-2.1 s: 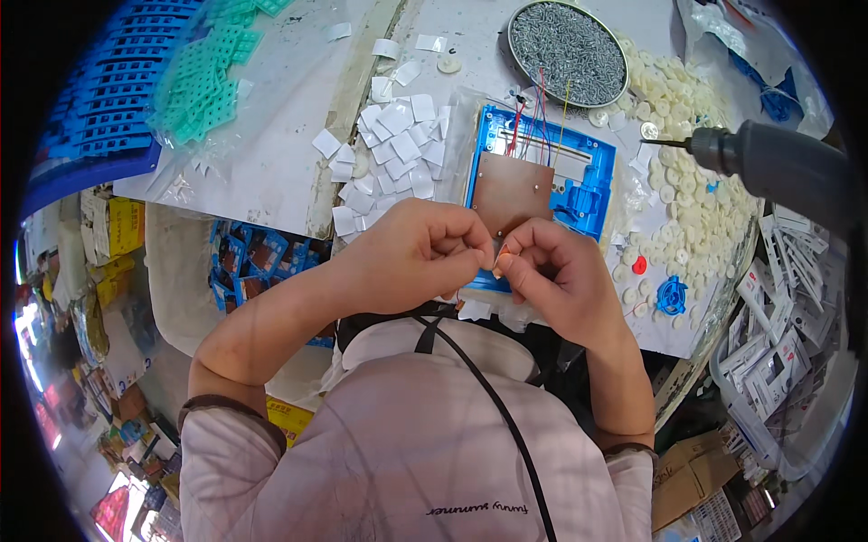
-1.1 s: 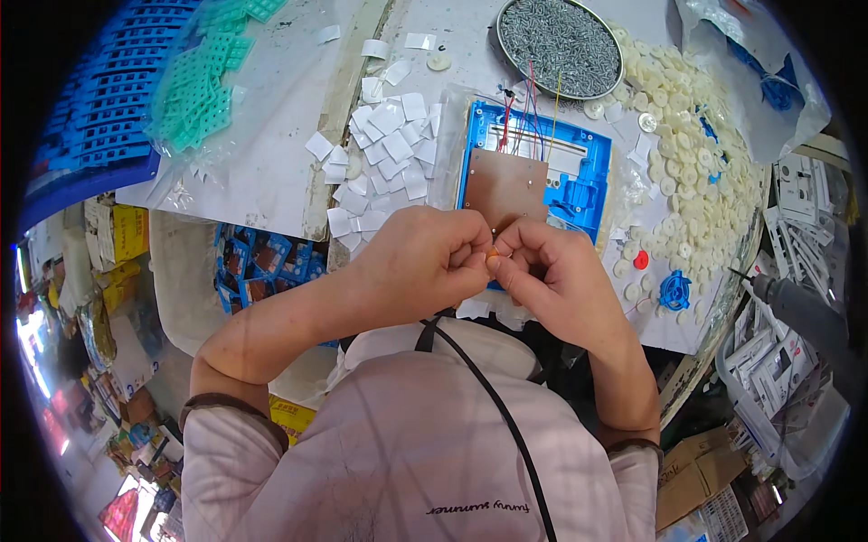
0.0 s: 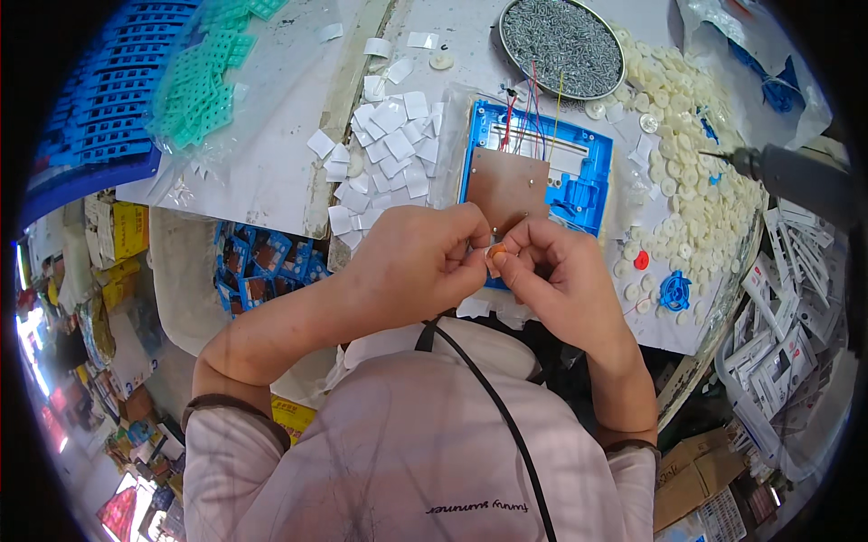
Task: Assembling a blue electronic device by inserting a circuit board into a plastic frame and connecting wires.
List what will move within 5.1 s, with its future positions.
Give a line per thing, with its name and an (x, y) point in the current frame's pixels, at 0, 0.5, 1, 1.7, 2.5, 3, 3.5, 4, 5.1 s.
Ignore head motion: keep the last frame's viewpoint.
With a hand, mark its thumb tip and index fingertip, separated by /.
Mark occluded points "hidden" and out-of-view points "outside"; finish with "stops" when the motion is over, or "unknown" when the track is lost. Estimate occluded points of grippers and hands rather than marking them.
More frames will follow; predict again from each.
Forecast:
small copper contact with red wire: (495, 253) (506, 266) (512, 268) (499, 243) (494, 242) (485, 247) (480, 240) hidden (478, 241)
left hand: (475, 260)/(474, 245) (486, 272)/(491, 262) (492, 279)/(487, 265) (470, 263)/(475, 256) (444, 286)/(446, 275) (436, 287)/(420, 271) (438, 260)/(429, 268) (487, 277)/(492, 273) (442, 279)/(459, 239)
right hand: (498, 263)/(510, 267) (514, 269)/(510, 263) (519, 274)/(514, 269) (509, 260)/(514, 254) (506, 296)/(502, 244) (497, 317)/(496, 248) (487, 310)/(479, 241) (538, 292)/(552, 246) (544, 300)/(551, 285)

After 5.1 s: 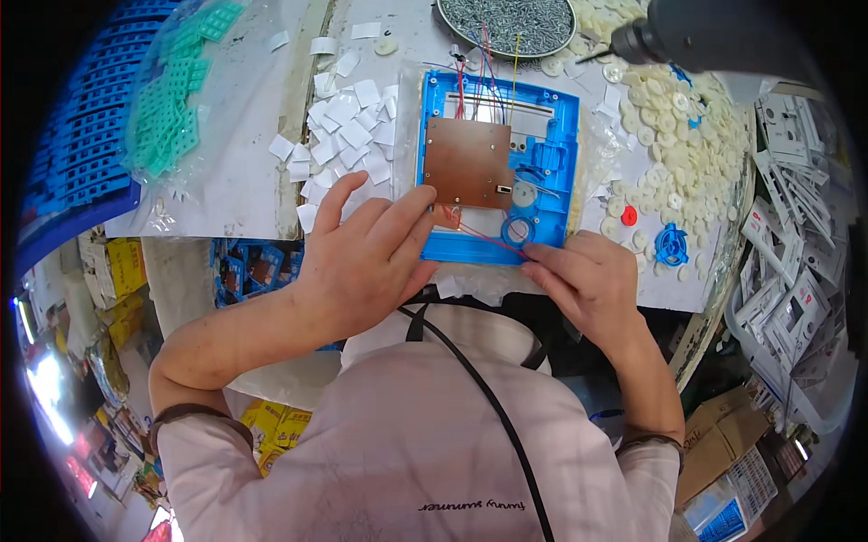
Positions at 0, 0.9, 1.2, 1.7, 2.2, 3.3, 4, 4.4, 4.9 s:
left hand: (419, 262)/(427, 218) (485, 315)/(524, 268) (491, 315)/(520, 269) (466, 227)/(482, 187) (456, 152)/(454, 124) (437, 107)/(430, 94) (460, 84)/(448, 73) (505, 124)/(503, 117) (498, 128)/(497, 118)
right hand: (529, 269)/(533, 253) (546, 268)/(538, 248) (546, 264)/(544, 264) (511, 116)/(535, 127) (496, 174)/(496, 161) (528, 131)/(525, 116) (525, 154)/(530, 153) (525, 193)/(523, 172) (530, 192)/(529, 171)

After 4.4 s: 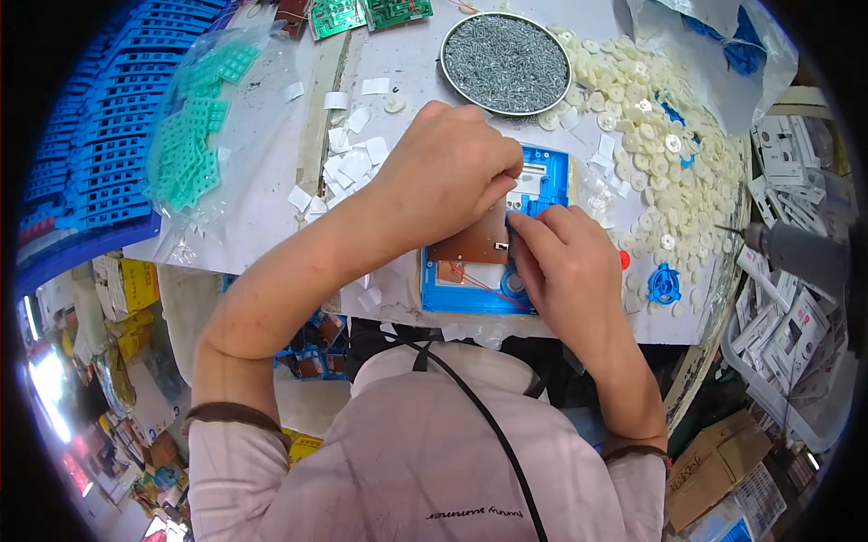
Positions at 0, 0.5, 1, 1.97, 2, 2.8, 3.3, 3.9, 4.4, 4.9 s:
left hand: (503, 183)/(501, 176) (497, 186)/(496, 176) (496, 206)/(504, 196) (507, 182)/(510, 171) (506, 183)/(509, 173) (499, 174)/(506, 170) (501, 180)/(495, 178) (501, 182)/(513, 168) (408, 165)/(423, 155) outside
right hand: (521, 247)/(520, 228) (526, 246)/(525, 227) (525, 245)/(526, 231) (525, 213)/(532, 205) (522, 211)/(530, 203) (537, 239)/(529, 217) (528, 237)/(523, 205) (530, 253)/(519, 212) (532, 249)/(525, 220) (546, 255)/(536, 226)

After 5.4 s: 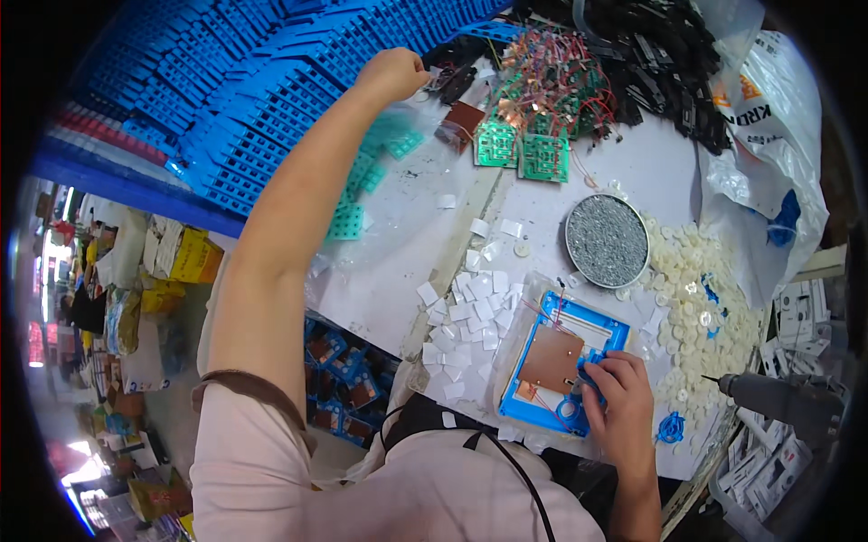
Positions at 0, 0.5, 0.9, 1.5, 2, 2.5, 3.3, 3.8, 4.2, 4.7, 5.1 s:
black plastic bracket: hidden hidden (460, 80) (473, 87) (633, 368) (628, 397) (586, 355) (576, 351) (582, 353) stops
left hand: (427, 75)/(416, 76) (425, 78)/(413, 76) (456, 85)/(438, 82) (438, 74)/(436, 77) (553, 303)/(551, 296) (547, 297)/(544, 281) (569, 332)/(570, 325) (566, 321)/(570, 315) (560, 324)/(565, 322) (564, 332)/(569, 328) (569, 338)/(571, 330)
right hand: (590, 389)/(592, 368) (593, 387)/(595, 371) (591, 389)/(594, 370) (589, 389)/(602, 355) (612, 387)/(637, 347) (632, 408)/(628, 383) (598, 357)/(617, 325) (586, 337)/(593, 324) (589, 354)/(607, 311) (584, 377)/(602, 344) (585, 379)/(601, 341)

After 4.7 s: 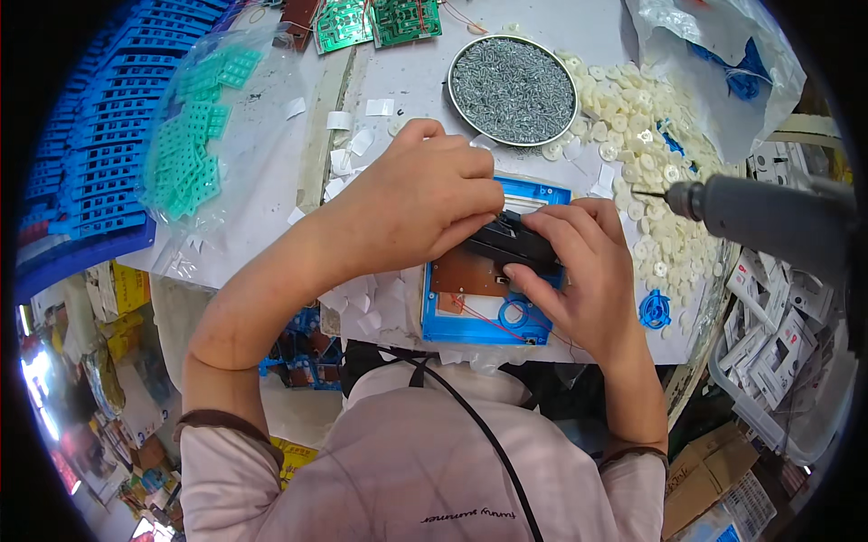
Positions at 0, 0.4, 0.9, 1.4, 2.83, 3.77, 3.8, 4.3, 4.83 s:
black plastic bracket: (507, 243) (511, 242) (519, 247) (499, 249) (537, 267) (504, 256) stops
grey electric screwdriver: (773, 220) (773, 220) (773, 220) (773, 220) (774, 301) (688, 335) (683, 331) (643, 339) (598, 359)
left hand: (476, 218)/(481, 211) (484, 223)/(483, 213) (467, 253)/(469, 232) (473, 247)/(477, 228) (536, 239)/(544, 236) (475, 286)/(478, 236) (475, 285)/(479, 236) (481, 289)/(486, 238) (488, 286)/(483, 246)
right hand: (523, 270)/(534, 222) (524, 272)/(532, 219) (521, 271)/(518, 221) (519, 277)/(506, 236) (797, 341)/(789, 269) (676, 399)/(677, 306) (665, 394)/(668, 302) (557, 394)/(595, 300) (472, 413)/(527, 316)

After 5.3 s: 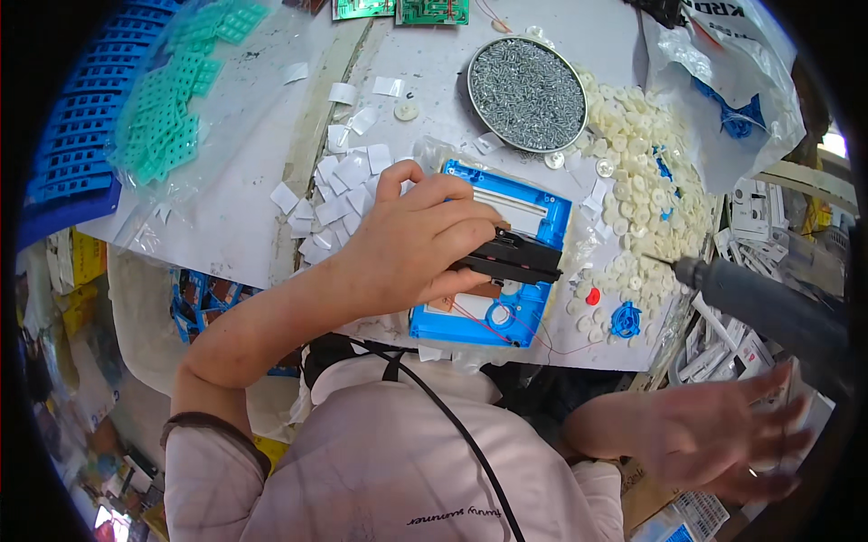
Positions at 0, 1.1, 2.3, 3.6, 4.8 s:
black plastic bracket: (505, 255) (507, 204) hidden (529, 208) hidden
grey electric screwdriver: (773, 312) (773, 312) (754, 271) (684, 226) (713, 262)
left hand: (478, 280)/(489, 237) (479, 271)/(499, 199) (547, 202)/(546, 194) (514, 228)/(523, 195) (190, 325)/(178, 282)
right hand: (719, 410)/(812, 392) (532, 232)/(538, 194) (737, 285)/(785, 166) (562, 174)/(602, 160) (689, 83)/(703, 69)

